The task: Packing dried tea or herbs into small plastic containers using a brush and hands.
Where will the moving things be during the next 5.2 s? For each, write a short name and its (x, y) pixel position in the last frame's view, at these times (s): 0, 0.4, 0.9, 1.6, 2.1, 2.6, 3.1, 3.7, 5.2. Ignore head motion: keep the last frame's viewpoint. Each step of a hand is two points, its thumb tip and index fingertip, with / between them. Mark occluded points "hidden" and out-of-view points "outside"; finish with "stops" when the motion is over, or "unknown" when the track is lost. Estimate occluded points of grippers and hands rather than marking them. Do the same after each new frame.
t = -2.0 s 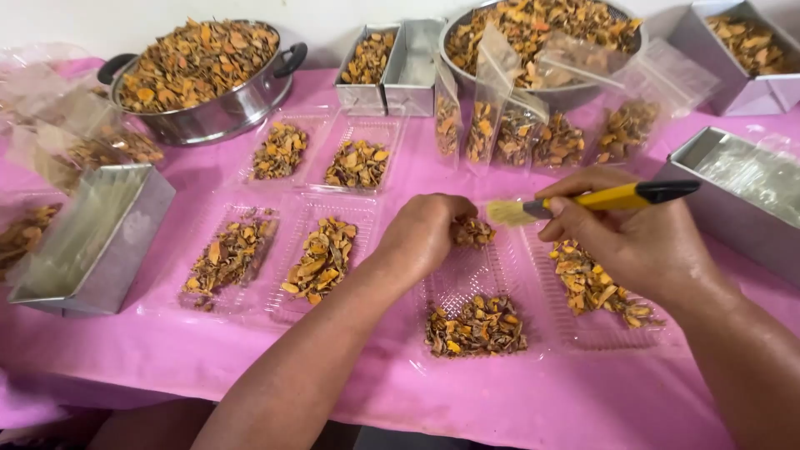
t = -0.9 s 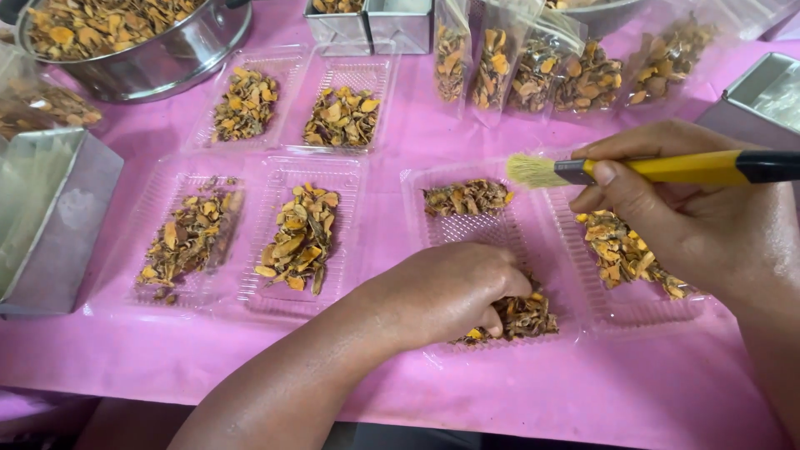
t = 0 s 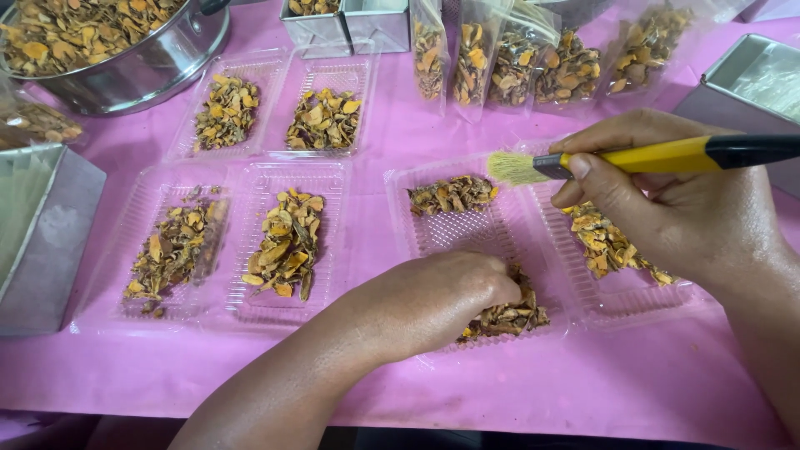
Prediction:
yellow-handled paintbrush: (650, 157) (649, 154) (660, 180) (691, 223) (702, 202) (677, 232) (663, 279) (678, 217) (671, 238)
pinch of dried herb pieces: hidden hidden hidden (499, 269) (498, 245) (488, 218) (496, 212) (491, 222) (489, 217)
left hand: (468, 313)/(494, 328) (458, 314)/(477, 322) (449, 275)/(520, 262) (489, 284)/(508, 219) (495, 248)/(500, 205) (491, 224)/(495, 188) (486, 208)/(488, 173) (499, 235)/(497, 168) (490, 219)/(484, 157)
right hand: (573, 159)/(560, 148) (584, 155)/(569, 141) (635, 187)/(603, 178) (631, 220)/(606, 228) (650, 181)/(634, 200) (608, 216)/(574, 218) (581, 268)/(550, 252) (626, 199)/(605, 197) (628, 217)/(601, 209)

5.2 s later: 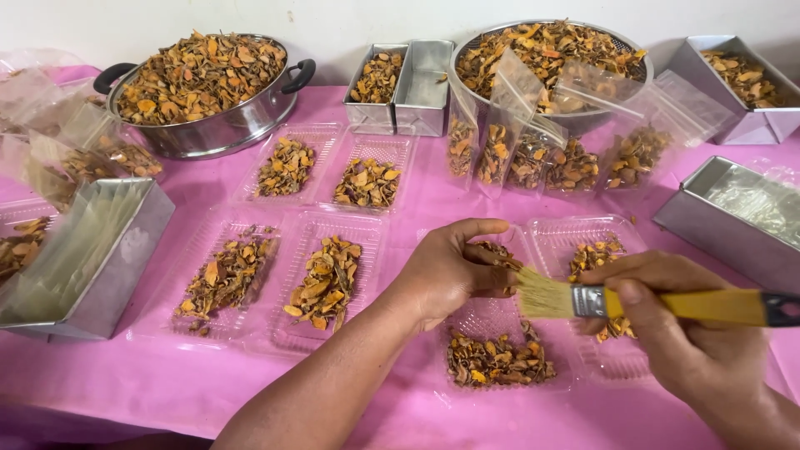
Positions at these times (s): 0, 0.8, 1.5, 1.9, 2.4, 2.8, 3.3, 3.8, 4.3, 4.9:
yellow-handled paintbrush: (660, 304) (654, 286) (686, 272) (665, 261) (664, 261) (666, 265) (656, 272) (683, 287) (688, 335) (636, 316)
pinch of dried herb pieces: (511, 278) (512, 251) (481, 245) hidden hidden hidden hidden hidden hidden hidden
pinch of dried herb pieces: hidden hidden hidden hidden hidden hidden hidden (496, 337) (487, 316) (490, 309)
left hand: (513, 278)/(508, 229) (500, 253)/(497, 220) (483, 249)/(488, 214) (500, 223)/(512, 215) (513, 227)/(512, 229) (500, 293)/(488, 313) (465, 373)/(478, 373) (495, 342)/(502, 332) (483, 316)/(486, 304) (485, 305)/(483, 293)
right hand: (626, 284)/(605, 277) (632, 281)/(636, 263) (634, 253)/(630, 241) (618, 247)/(622, 237) (614, 246)/(620, 240) (614, 248)/(617, 244) (604, 255)/(607, 251) (616, 279)/(600, 259) (617, 322)/(591, 305) (585, 312)/(562, 311)

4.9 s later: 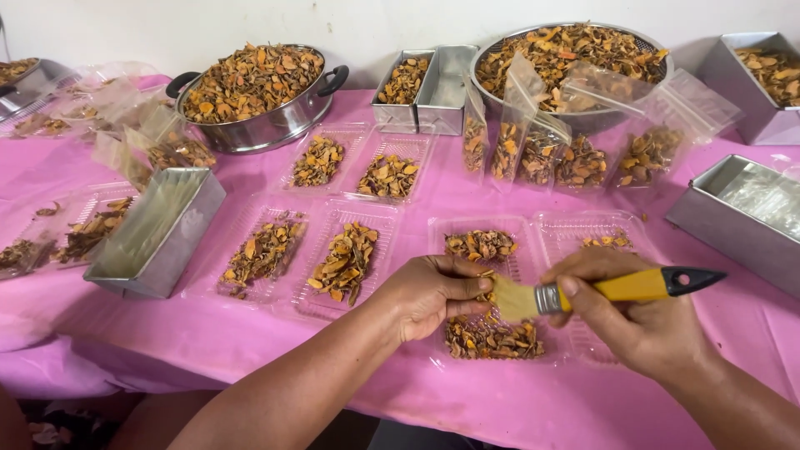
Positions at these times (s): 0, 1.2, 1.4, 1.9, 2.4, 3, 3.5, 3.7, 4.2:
yellow-handled paintbrush: (609, 290) (622, 276) (628, 287) (620, 274) (664, 237) (661, 240) (651, 243) (649, 243) (590, 280)
pinch of dried herb pieces: (489, 289) (490, 288) (489, 284) (482, 271) (465, 226) hidden hidden hidden hidden
left hand: (484, 285)/(483, 274) (484, 283)/(480, 271) (485, 279)/(484, 269) (476, 267)/(480, 256) (466, 231)/(474, 230) (466, 247)/(474, 240) (480, 233)/(465, 244) (458, 252)/(473, 252) (494, 362)/(495, 364)
right hand: (562, 284)/(545, 285) (575, 270)/(561, 256) (582, 276)/(568, 270) (575, 274)/(559, 264) (627, 219)/(623, 222) (617, 225)/(615, 230) (615, 222)/(603, 219) (617, 220)/(606, 221) (545, 280)/(546, 263)

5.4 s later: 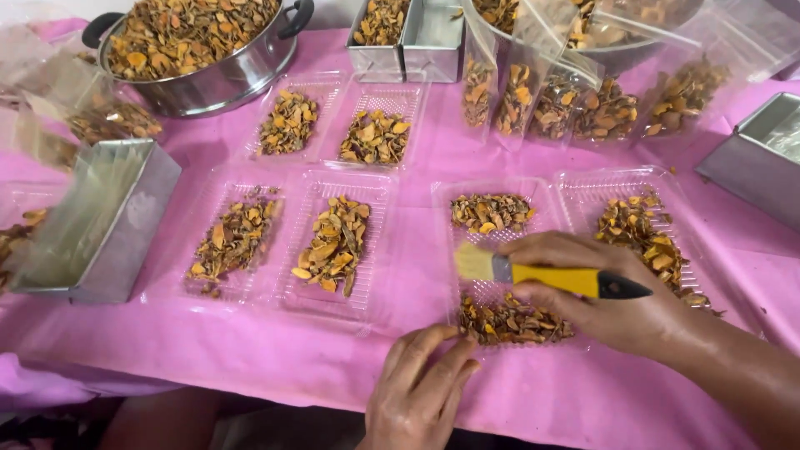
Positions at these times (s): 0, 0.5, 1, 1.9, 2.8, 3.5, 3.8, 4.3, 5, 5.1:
yellow-handled paintbrush: (552, 278) (601, 301) (635, 298) (630, 320) (679, 229) (682, 226) (674, 216) (679, 288) (680, 236) (710, 206)
pinch of dried herb pieces: hidden hidden hidden hidden hidden hidden hidden (505, 280) (517, 263) (506, 244)
left hand: (478, 358)/(469, 337) (475, 357)/(463, 331) (475, 358)/(469, 338) (473, 360)/(467, 340) (519, 336)/(507, 343) (523, 340)/(510, 341) (531, 300)/(534, 324) (511, 282)/(512, 268) (514, 267)/(512, 252) (502, 247)/(508, 233)
right hand: (520, 292)/(505, 257) (554, 308)/(542, 307) (585, 299)/(575, 293) (580, 320)/(580, 325) (610, 222)/(600, 216) (616, 219)/(602, 211) (623, 205)/(607, 201) (612, 283)/(595, 273) (622, 233)/(602, 216) (641, 205)/(629, 203)

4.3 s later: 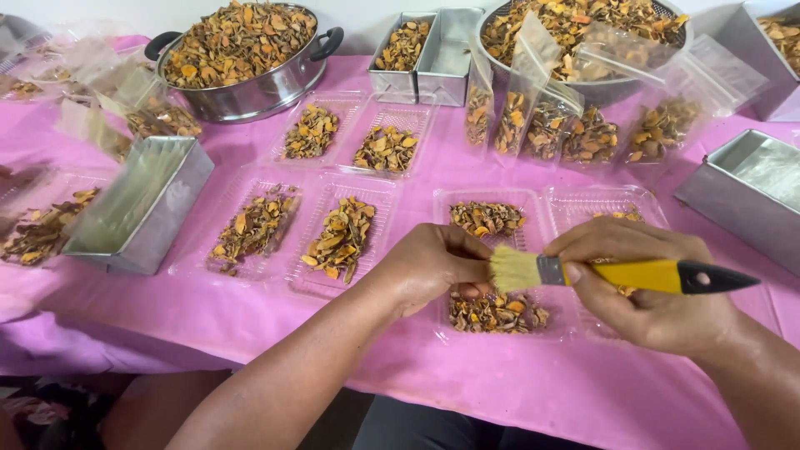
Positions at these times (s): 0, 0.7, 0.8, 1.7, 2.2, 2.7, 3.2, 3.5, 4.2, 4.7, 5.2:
yellow-handled paintbrush: (622, 274) (628, 232) (657, 211) (665, 198) (669, 199) (659, 203) (653, 205) (650, 206) (653, 238) (641, 239) (642, 267)
pinch of dried herb pieces: (489, 275) (499, 259) (490, 242) hidden hidden hidden hidden hidden hidden hidden hidden
pinch of dried herb pieces: hidden hidden hidden hidden hidden hidden hidden (502, 294) (485, 254) (487, 254) (483, 247)
left hand: (493, 276)/(496, 265) (496, 262)/(496, 250) (486, 244)/(493, 232) (471, 210)/(482, 211) (479, 252)/(474, 263) (479, 303)/(490, 311) (494, 300)/(500, 315) (493, 304)/(500, 314) (486, 257)/(491, 262) (497, 253)/(501, 253) (486, 246)/(489, 244)
right hand: (568, 269)/(556, 261) (580, 228)/(566, 214) (601, 209)/(593, 207) (614, 190)/(604, 196) (612, 189)/(604, 195) (607, 191)/(596, 194) (603, 193)/(595, 199) (603, 197)/(594, 198) (594, 234)/(575, 223) (586, 234)/(573, 226) (585, 267)/(564, 262)

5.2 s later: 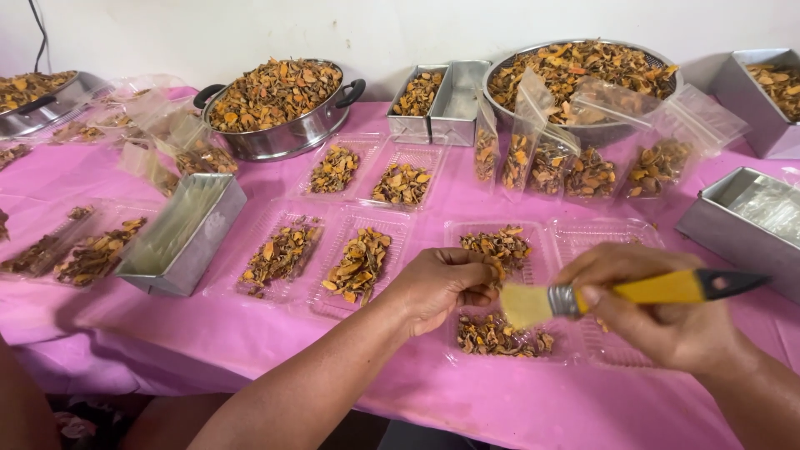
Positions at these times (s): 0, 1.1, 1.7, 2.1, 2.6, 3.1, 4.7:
yellow-handled paintbrush: (634, 292) (646, 238) (643, 244) (641, 245) (640, 246) (636, 244) (610, 249)
pinch of dried herb pieces: (492, 276) (478, 237) hidden hidden hidden hidden hidden
left hand: (495, 275)/(498, 273) (467, 243)/(480, 236) (461, 243)/(466, 239) (476, 337)/(474, 348) (484, 345)/(502, 335) (462, 342)/(474, 328) (509, 335)/(489, 332)
right hand: (581, 293)/(563, 288) (600, 231)/(590, 230) (592, 238)/(583, 237) (588, 238)/(581, 235) (589, 238)/(578, 237) (589, 235)/(578, 235) (573, 253)/(560, 235)

